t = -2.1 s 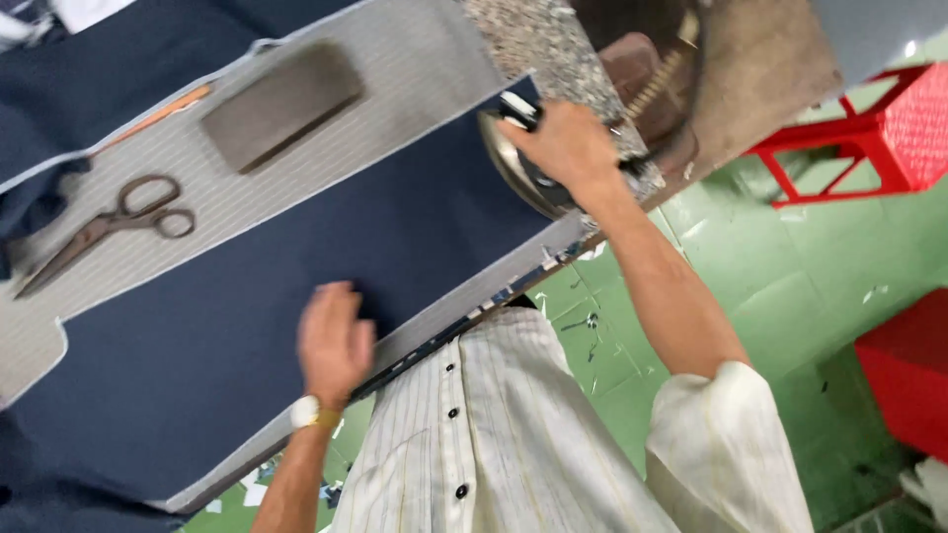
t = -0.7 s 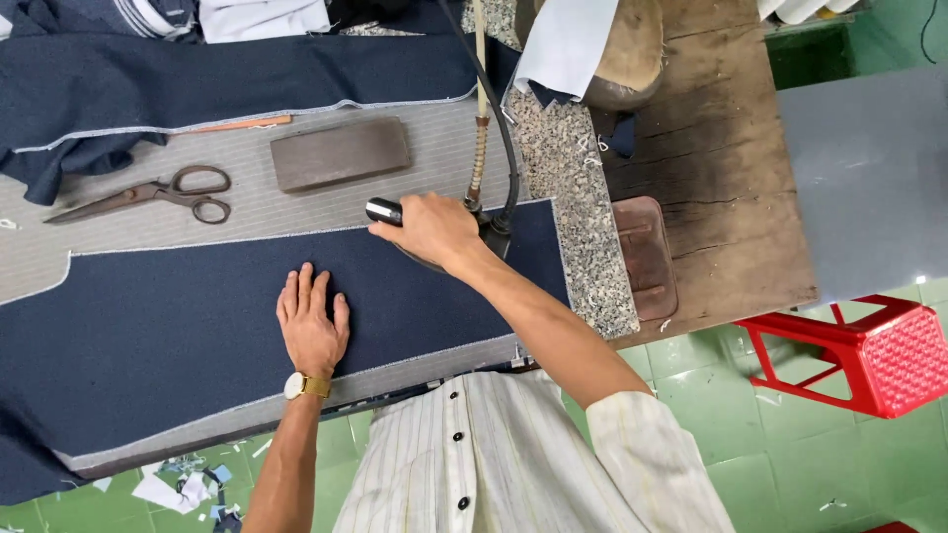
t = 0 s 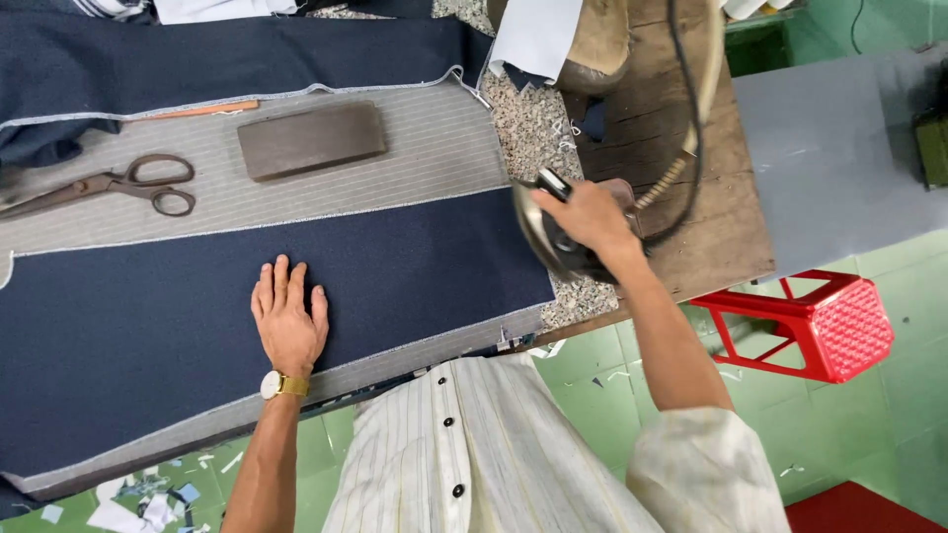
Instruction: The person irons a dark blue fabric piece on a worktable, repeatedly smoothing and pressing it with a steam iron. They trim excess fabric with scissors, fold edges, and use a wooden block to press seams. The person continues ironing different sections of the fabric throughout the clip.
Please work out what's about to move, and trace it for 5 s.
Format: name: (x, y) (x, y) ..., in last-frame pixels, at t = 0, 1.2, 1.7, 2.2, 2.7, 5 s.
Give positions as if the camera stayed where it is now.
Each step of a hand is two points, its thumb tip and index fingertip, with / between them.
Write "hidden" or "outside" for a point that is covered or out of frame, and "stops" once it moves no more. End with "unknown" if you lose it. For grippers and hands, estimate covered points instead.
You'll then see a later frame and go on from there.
steam iron with black handle: (563, 232) (641, 232) stops
dark blue trouser fabric panel: (222, 318) (222, 318) (213, 317) (175, 310) (211, 300) (204, 268)
left hand: (318, 288)/(303, 265) (217, 356)/(189, 340) (89, 459)/(83, 452) (42, 413)/(39, 415) (17, 416)/(20, 409) unknown
right hand: (530, 196)/(559, 212) (610, 217)/(612, 205) (463, 326)/(459, 317) (451, 335)/(447, 315) (513, 290)/(514, 284) (471, 214)/(484, 194)

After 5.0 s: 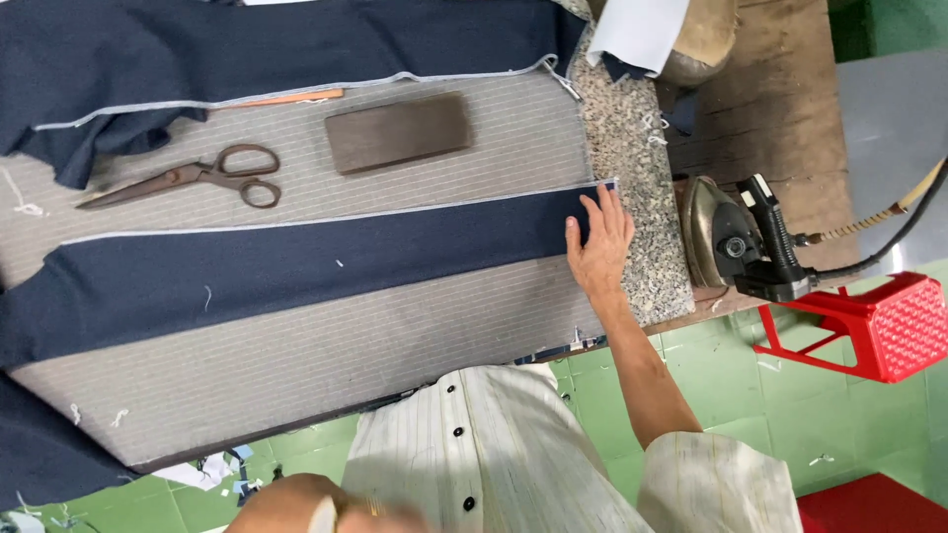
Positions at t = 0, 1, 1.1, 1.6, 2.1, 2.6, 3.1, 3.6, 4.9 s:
dark blue trouser fabric panel: (304, 259) (304, 259) (304, 259) (314, 259) (308, 277) (287, 288) (310, 285) stops
right hand: (570, 221)/(584, 200) (540, 236)/(569, 190) (537, 234)/(569, 189) (576, 240)/(568, 270) (569, 247)/(566, 265) (486, 246)/(523, 213) (489, 254)/(517, 215) (485, 255)/(516, 214) (555, 253)/(581, 218)

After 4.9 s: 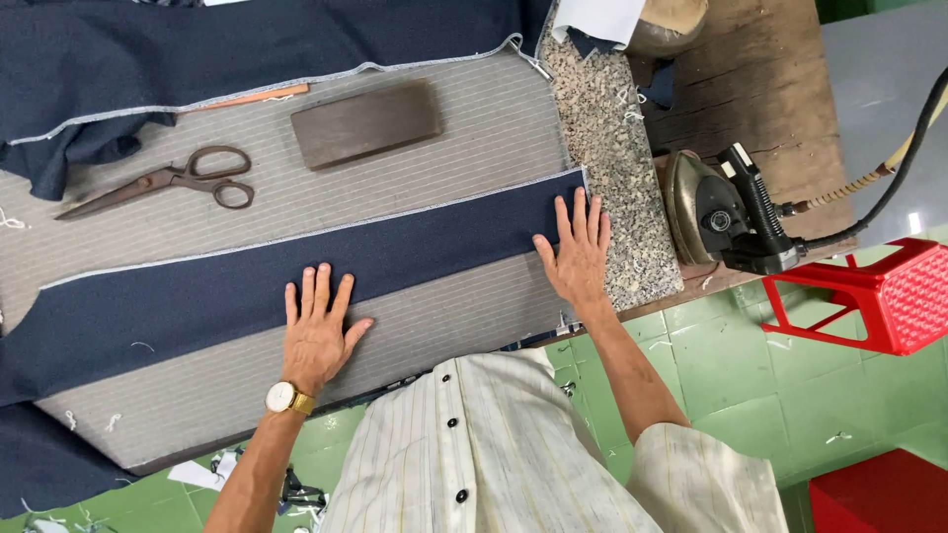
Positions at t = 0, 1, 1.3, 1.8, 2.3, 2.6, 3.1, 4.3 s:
steam iron with black handle: (723, 216) (723, 216) (723, 216) (723, 216) (723, 216) (723, 216) (723, 216) (627, 224)
dark blue trouser fabric panel: (296, 281) (319, 271) (325, 273) (276, 282) stops
left hand: (372, 322)/(351, 276) (45, 367)/(71, 382) (37, 370)/(50, 381) (56, 356)/(45, 352) (294, 292)/(265, 261) (309, 293)/(280, 260) (366, 298)/(339, 262) (323, 319)/(284, 297)
right hand: (533, 237)/(558, 199) (452, 264)/(461, 224) (427, 263)/(441, 223) (383, 286)/(388, 241) (471, 246)/(490, 206) (502, 237)/(527, 200) (525, 233)/(548, 196) (586, 223)/(604, 190)

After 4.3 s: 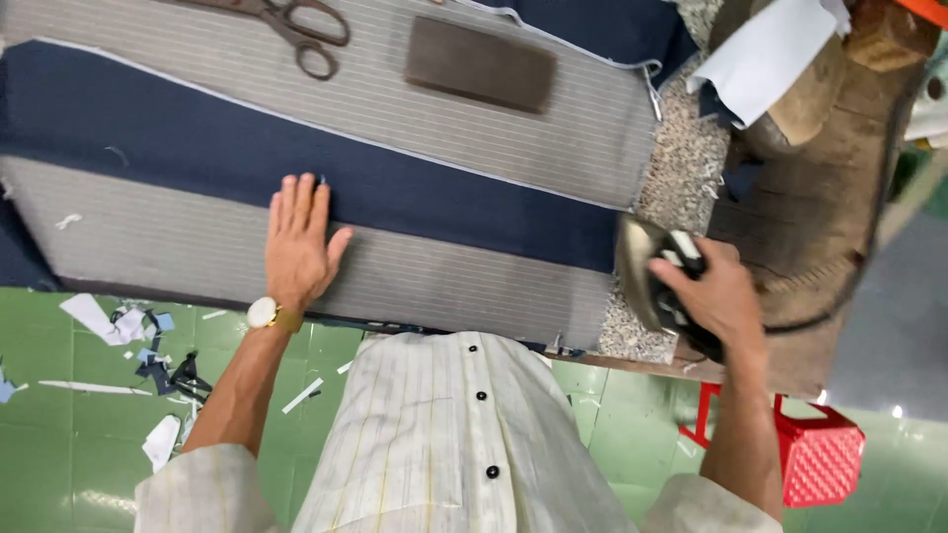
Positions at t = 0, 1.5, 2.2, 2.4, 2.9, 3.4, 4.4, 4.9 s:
steam iron with black handle: (670, 284) (455, 231) (469, 230) (508, 246) (431, 232) (242, 192) (109, 157) (124, 156)
left hand: (349, 227)/(322, 186) (273, 197)/(242, 153) (244, 205)/(218, 154) (229, 201)/(204, 149) (142, 138)/(105, 92) (53, 165)/(24, 123) (20, 183)/outside (21, 177)/(2, 128)
right hand: (651, 265)/(676, 244) (379, 247)/(424, 242) (403, 251)/(440, 244) (448, 256)/(487, 249) (361, 254)/(397, 245) (130, 212)/(181, 189) outside/(29, 152) outside/(51, 155)

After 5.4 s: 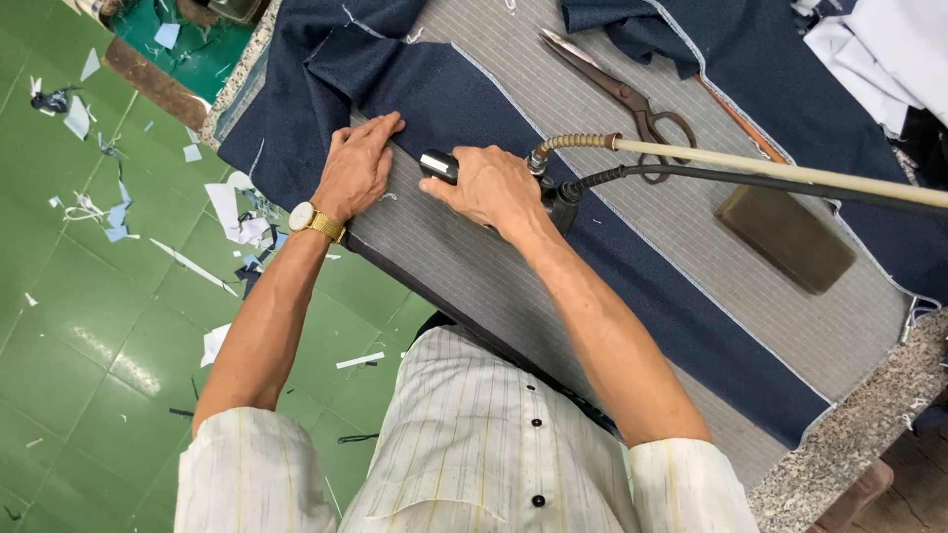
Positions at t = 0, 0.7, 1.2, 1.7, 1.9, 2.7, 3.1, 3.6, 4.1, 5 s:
steam iron with black handle: (489, 187) (487, 193) (490, 192) (489, 194) (490, 191) (515, 217) (640, 317) (768, 401) (766, 392) (607, 304)
dark rectangular wooden block: (785, 237) (785, 237) (785, 237) (785, 237) (785, 237) (785, 237) (785, 237) (787, 232) (583, 269) (464, 171)
left hand: (388, 154)/(400, 113) (486, 249)/(467, 232) (477, 249)/(463, 242) (486, 248)/(472, 226) (494, 236)/(475, 231) (423, 152)/(419, 134) (693, 224)/(738, 181) (768, 265)/(821, 219) (571, 295)/(621, 256) (466, 175)/(484, 143)
right hand: (429, 183)/(457, 176) (420, 187)/(458, 178) (425, 189)/(463, 180) (423, 191)/(464, 178) (423, 190)/(464, 177) (461, 215)/(482, 210) (587, 305)/(601, 302) (717, 383)/(733, 389) (710, 384)/(722, 385) (545, 301)/(578, 293)

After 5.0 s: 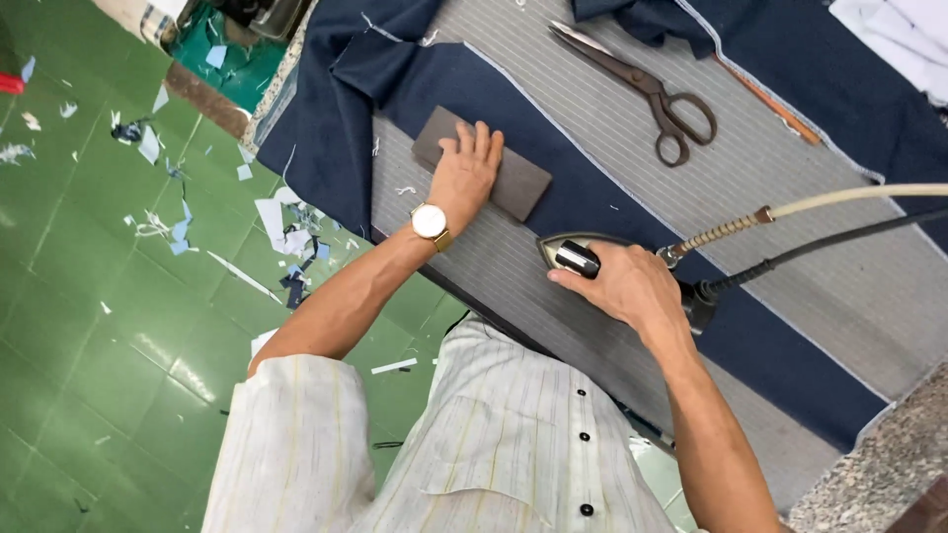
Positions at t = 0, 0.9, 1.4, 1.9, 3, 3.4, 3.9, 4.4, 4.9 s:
steam iron with black handle: (619, 278) (686, 331) (696, 340) (722, 359) (599, 259) (606, 269) (739, 372) (815, 430) (720, 361)
right hand: (554, 275)/(590, 270) (631, 318)/(659, 317) (636, 330)/(662, 323) (662, 348)/(691, 346) (541, 257)/(577, 259) (552, 264)/(589, 269) (700, 357)/(726, 367) (791, 414)/(810, 422) (676, 354)/(703, 354)

